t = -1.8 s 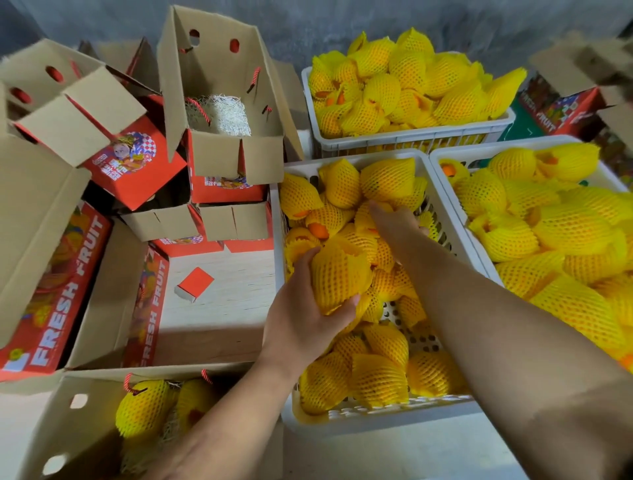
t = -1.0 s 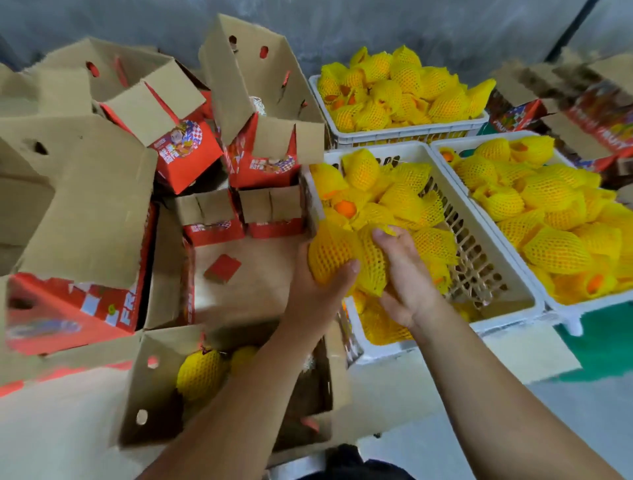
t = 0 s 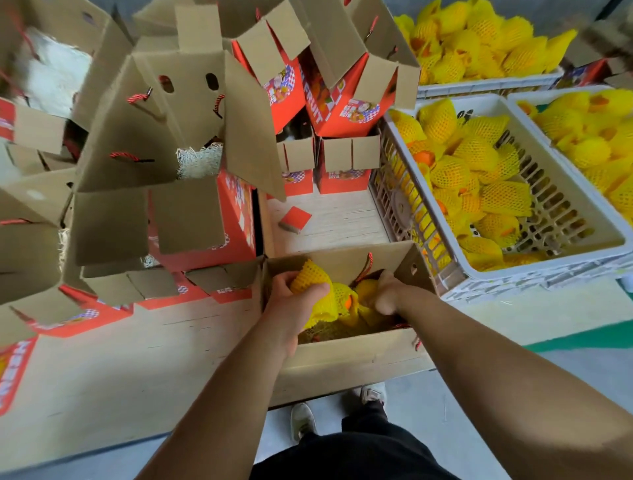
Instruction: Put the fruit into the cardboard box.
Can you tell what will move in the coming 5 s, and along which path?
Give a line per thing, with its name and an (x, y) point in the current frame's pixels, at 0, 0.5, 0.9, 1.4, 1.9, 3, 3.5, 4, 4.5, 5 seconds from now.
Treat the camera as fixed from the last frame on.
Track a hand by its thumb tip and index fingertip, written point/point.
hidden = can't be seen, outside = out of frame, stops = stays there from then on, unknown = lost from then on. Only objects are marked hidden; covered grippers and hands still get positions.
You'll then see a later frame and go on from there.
fruit in yellow foam net: (315, 292) (344, 280) (304, 329) (308, 329) hidden (303, 333) stops
fruit in yellow foam net: (450, 175) (450, 175) (450, 175) (450, 175) (450, 175) (459, 170) (469, 182) (472, 176) (481, 170) (350, 228)
fruit in yellow foam net: hidden hidden hidden hidden hidden hidden hidden hidden (511, 192) (393, 257)
left hand: (332, 281)/(308, 272) (291, 262)/(299, 261) (273, 296)/(287, 273) (288, 298)/(302, 279) (430, 224)/(447, 206) (466, 205)/(461, 151) (479, 200)/(457, 162) (483, 195)/(460, 157) (499, 186)/(468, 154) (352, 225)/(333, 207)
right hand: (366, 303)/(386, 282) (328, 298)/(346, 268) (312, 325)/(286, 325) (303, 317)/(295, 310) (446, 225)/(438, 225) (457, 184)/(473, 164) (450, 216)/(449, 189) (443, 219)/(450, 192) (510, 163)/(500, 182) (382, 243)/(386, 233)

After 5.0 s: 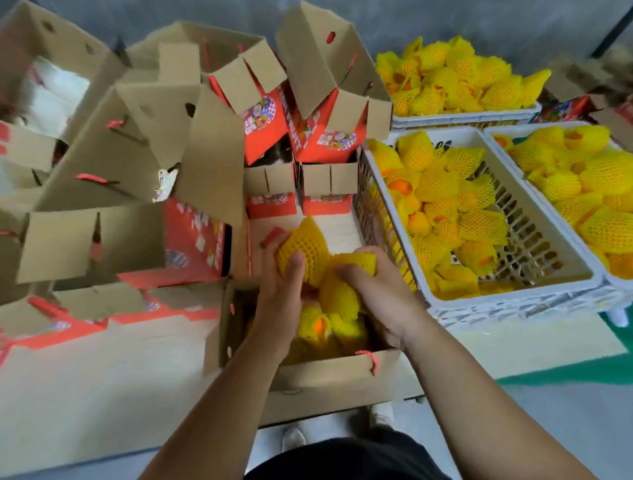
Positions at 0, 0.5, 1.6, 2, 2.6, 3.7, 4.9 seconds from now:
fruit in yellow foam net: (304, 252) (255, 287) (306, 331) (306, 343) hidden hidden hidden
fruit in yellow foam net: (344, 282) (336, 324) (341, 315) (341, 315) hidden hidden hidden
fruit in yellow foam net: (436, 185) (436, 185) (436, 185) (436, 185) (436, 185) (442, 193) (441, 210)
left hand: (302, 250)/(291, 231) (259, 291)/(246, 268) (270, 312)/(270, 298) (272, 301)/(282, 295) (453, 220)/(449, 228) (446, 218)/(423, 180) (459, 226)/(426, 195)
right hand: (335, 268)/(344, 258) (330, 343)/(336, 340) (294, 340)/(314, 320) (292, 357)/(304, 334) (454, 233)/(448, 218) (433, 210)/(441, 179) (466, 173)/(453, 168)

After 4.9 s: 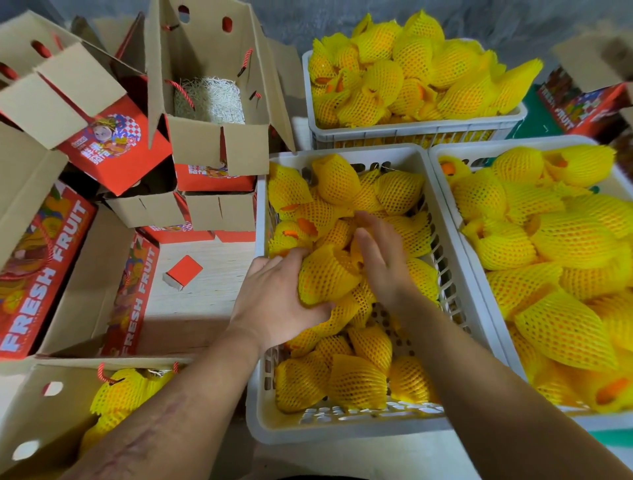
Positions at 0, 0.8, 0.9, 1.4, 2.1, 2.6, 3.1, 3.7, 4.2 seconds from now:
fruit in yellow foam net: (327, 275) (322, 265) (302, 267) (46, 408) (120, 399) (107, 403) stops
fruit in yellow foam net: (409, 235) (371, 245) (349, 275) (96, 401) (151, 403) (155, 394) stops
fruit in yellow foam net: hidden hidden hidden hidden hidden hidden hidden (321, 315) (335, 306)
left hand: (337, 306)/(311, 253) (332, 296)/(302, 244) (311, 303)/(290, 247) (5, 429)/(32, 365) (93, 407)/(90, 368) (224, 341)/(239, 345) (296, 313)/(296, 311) (304, 326)/(299, 294) (318, 324)/(305, 294)
right hand: (360, 230)/(361, 213) (349, 235)/(370, 259) (336, 243)/(345, 255) (98, 381)/(105, 368) (139, 394)/(179, 365) (243, 347)/(231, 317) (330, 333)/(328, 300) (318, 342)/(328, 291) (318, 317)/(342, 294)

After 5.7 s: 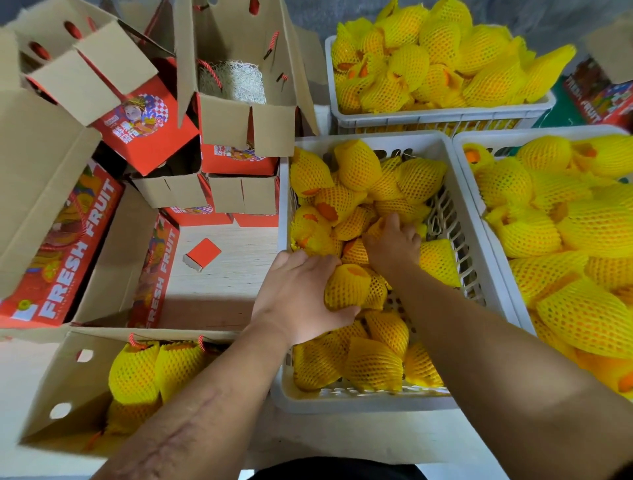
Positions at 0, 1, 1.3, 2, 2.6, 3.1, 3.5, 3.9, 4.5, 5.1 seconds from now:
fruit in yellow foam net: (347, 287) (170, 350) (82, 359) (123, 382) (96, 398) (115, 401) (110, 412) (112, 411) stops
fruit in yellow foam net: (381, 236) (237, 302) (183, 333) (205, 373) (212, 385) (212, 385) (212, 385) (212, 385) hidden hidden
left hand: (361, 306)/(339, 270) (160, 346)/(162, 316) (64, 360)/(78, 326) (100, 377)/(114, 350) (41, 327)/(59, 323) (110, 326)/(133, 337) (98, 351)/(111, 346) (118, 345)/(136, 350) (275, 337)/(291, 329) (335, 285)/(319, 297)
right hand: (365, 238)/(387, 226) (205, 322)/(238, 264) (139, 350)/(173, 320) (134, 373)/(171, 352) (62, 430)/(90, 386) (79, 434)/(97, 372) (87, 425)/(94, 399) (35, 453)/(73, 414) (287, 343)/(278, 342) (417, 276)/(418, 241)

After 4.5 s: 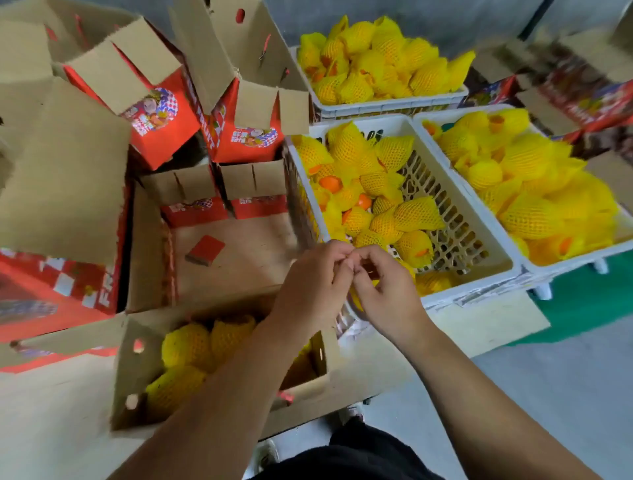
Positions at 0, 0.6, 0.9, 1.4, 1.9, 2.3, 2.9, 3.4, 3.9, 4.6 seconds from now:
fruit in yellow foam net: (388, 226) (388, 226) (392, 209) (371, 230) (367, 232) (368, 229) (347, 217) (190, 333) hidden hidden
fruit in yellow foam net: (418, 215) (418, 215) (418, 215) (418, 215) (418, 215) (393, 228) (386, 218) (219, 306) (263, 360) (262, 370)
left hand: (349, 261)/(356, 256) (362, 232)/(351, 246) (379, 240)/(357, 223) (374, 240)/(360, 229) (391, 237)/(354, 225) (392, 238)/(358, 216) (373, 224)/(349, 200) (190, 333)/(187, 308) (234, 384)/(238, 358) (249, 327)/(258, 302)
right hand: (356, 266)/(350, 267) (407, 227)/(401, 201) (387, 219)/(396, 192) (363, 237)/(364, 224) (375, 195)/(355, 206) (397, 248)/(387, 220) (390, 201)/(364, 201) (214, 315)/(226, 285) (261, 386)/(254, 337) (257, 365)/(252, 338)

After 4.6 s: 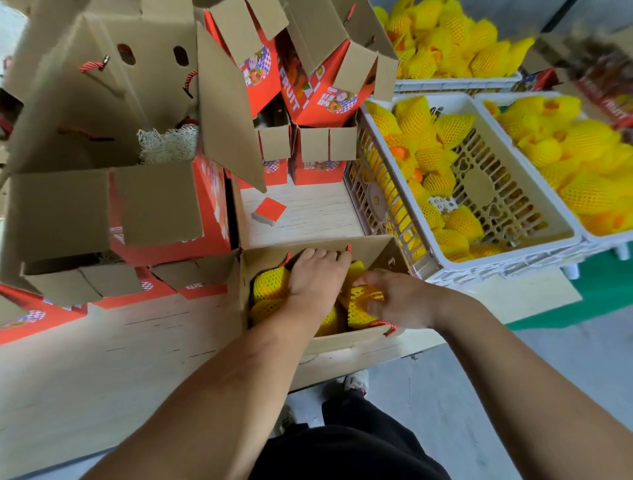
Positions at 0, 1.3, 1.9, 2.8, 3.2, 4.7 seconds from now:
fruit in yellow foam net: (463, 225) (463, 225) (455, 220) (446, 170) (452, 165) (306, 294)
fruit in yellow foam net: (438, 211) (438, 211) (438, 211) (435, 216) (459, 189) (332, 286)
left hand: (336, 274)/(343, 253) (474, 208)/(472, 205) (451, 179)/(448, 180) (460, 169)/(455, 147) (466, 157)/(451, 140) (315, 278)/(308, 262)
right hand: (361, 300)/(348, 280) (473, 208)/(467, 205) (452, 214)/(459, 193) (436, 219)/(420, 197) (453, 181)/(450, 194) (336, 279)/(345, 256)

